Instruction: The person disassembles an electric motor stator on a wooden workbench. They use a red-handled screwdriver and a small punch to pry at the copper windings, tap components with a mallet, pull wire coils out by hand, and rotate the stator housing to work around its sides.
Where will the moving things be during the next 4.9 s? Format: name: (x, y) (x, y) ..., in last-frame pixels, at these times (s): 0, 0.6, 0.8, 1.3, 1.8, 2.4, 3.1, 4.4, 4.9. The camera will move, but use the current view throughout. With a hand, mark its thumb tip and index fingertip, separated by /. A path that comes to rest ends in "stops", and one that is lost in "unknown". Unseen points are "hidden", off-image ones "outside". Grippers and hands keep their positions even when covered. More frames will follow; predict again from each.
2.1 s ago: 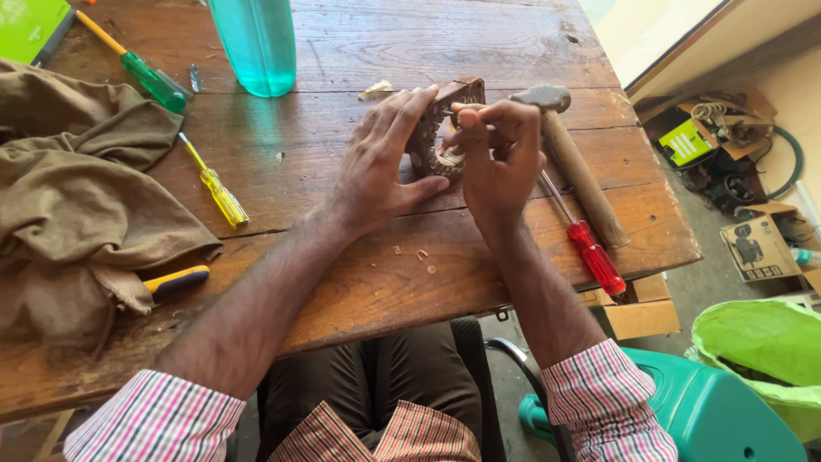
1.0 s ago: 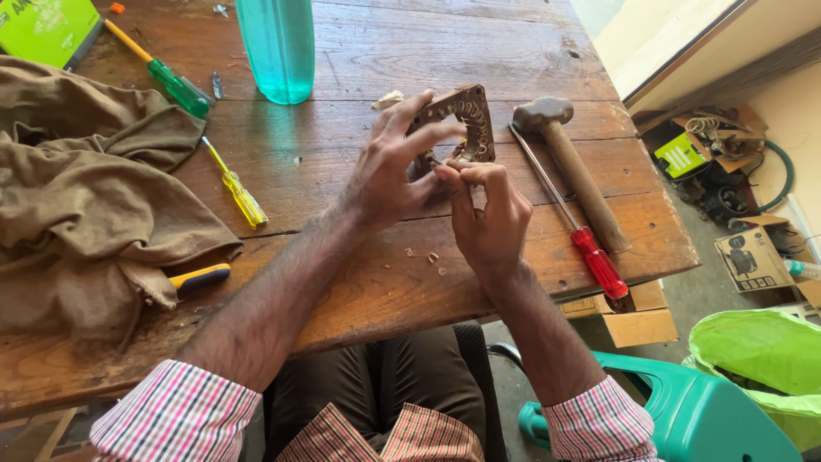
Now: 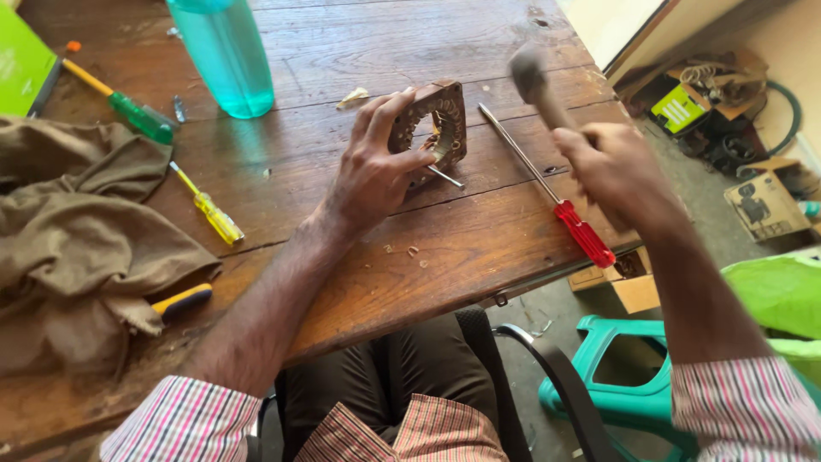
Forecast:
small thin metal punch: (445, 176) (443, 173) (445, 171) (441, 169) (439, 169) (418, 180) (404, 162) (441, 180) (454, 165)
wooden-handled hammer: (559, 122) (504, 273) (542, 257) (533, 256) (485, 248) (473, 262) (488, 276) (544, 117) (564, 154)
left hand: (432, 150)/(443, 153) (435, 146)/(441, 149) (441, 149)/(442, 148) (436, 158)/(438, 147) (427, 157)/(434, 143) (431, 164)/(432, 147) (432, 161)/(419, 104) (449, 184)/(384, 79) (396, 134)/(400, 111)
right hand: (556, 133)/(568, 157) (467, 294)/(462, 311) (488, 289)/(479, 305) (478, 282)/(468, 305) (465, 278)/(452, 307) (441, 289)/(436, 314) (435, 296)/(430, 312) (514, 151)/(528, 124) (480, 165)/(482, 151)

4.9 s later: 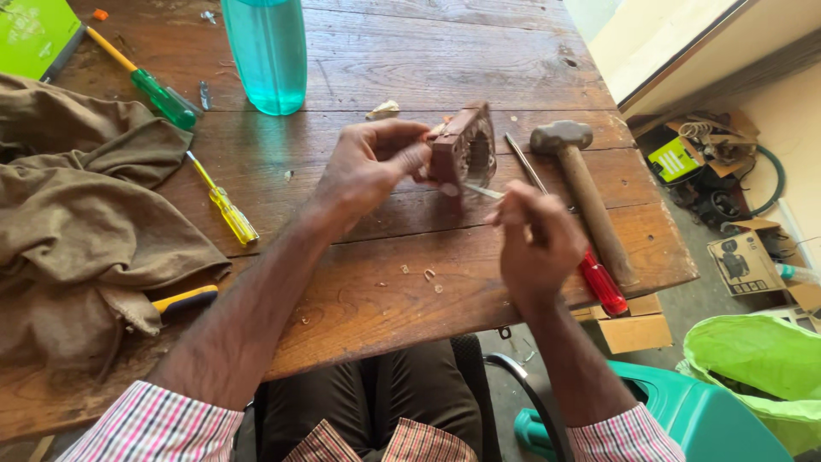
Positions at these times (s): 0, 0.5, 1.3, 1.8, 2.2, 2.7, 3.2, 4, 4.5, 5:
square metal motor stator: (462, 151) (478, 162) (470, 200) (470, 190) (452, 151) (441, 148) (479, 177) (464, 164) (469, 163) (471, 159)
small thin metal punch: (484, 191) (526, 194) hidden hidden (519, 140) (485, 163) (512, 178) (498, 163) (491, 158) hidden
left hand: (425, 152)/(430, 128) (468, 200)/(444, 188) (464, 196)/(465, 200) (459, 191)/(457, 201) (409, 140)/(405, 135) (426, 171)/(414, 115) (451, 198)/(476, 144) (439, 184)/(450, 126) (463, 177)/(473, 131) (472, 162)/(489, 143)
right hand: (511, 195)/(514, 182) (572, 176)/(551, 181) (424, 87)/(430, 91) (449, 63)/(447, 62) (547, 140)/(527, 125) (510, 175)/(501, 164) (547, 193)/(532, 182) (518, 179)/(512, 172) (498, 170)/(503, 163) (482, 174)/(495, 156)

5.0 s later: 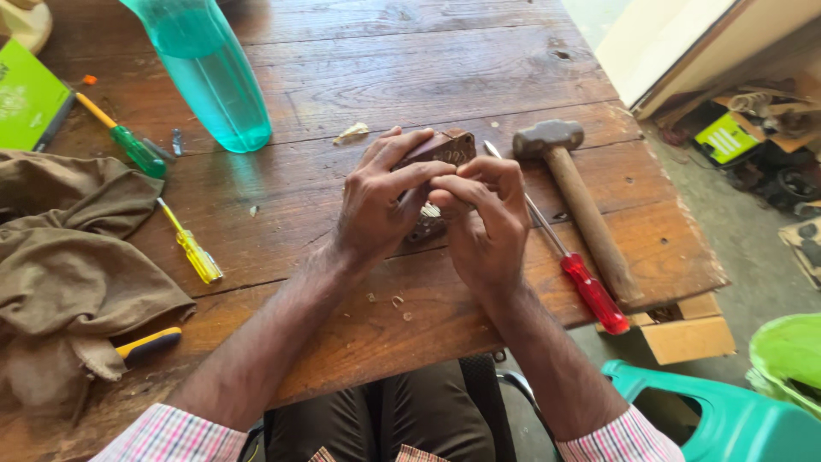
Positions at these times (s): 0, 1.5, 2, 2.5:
square metal motor stator: (434, 177) (451, 185) stops
long red-handled screwdriver: (568, 258) (684, 328) (578, 280) (675, 302)
left hand: (437, 179)/(449, 158) (458, 163)/(463, 150) (452, 156)/(457, 140) (459, 156)/(462, 137)
right hand: (432, 195)/(447, 175) (716, 350)/(706, 323) (645, 296)/(677, 259) (656, 298)/(657, 268)

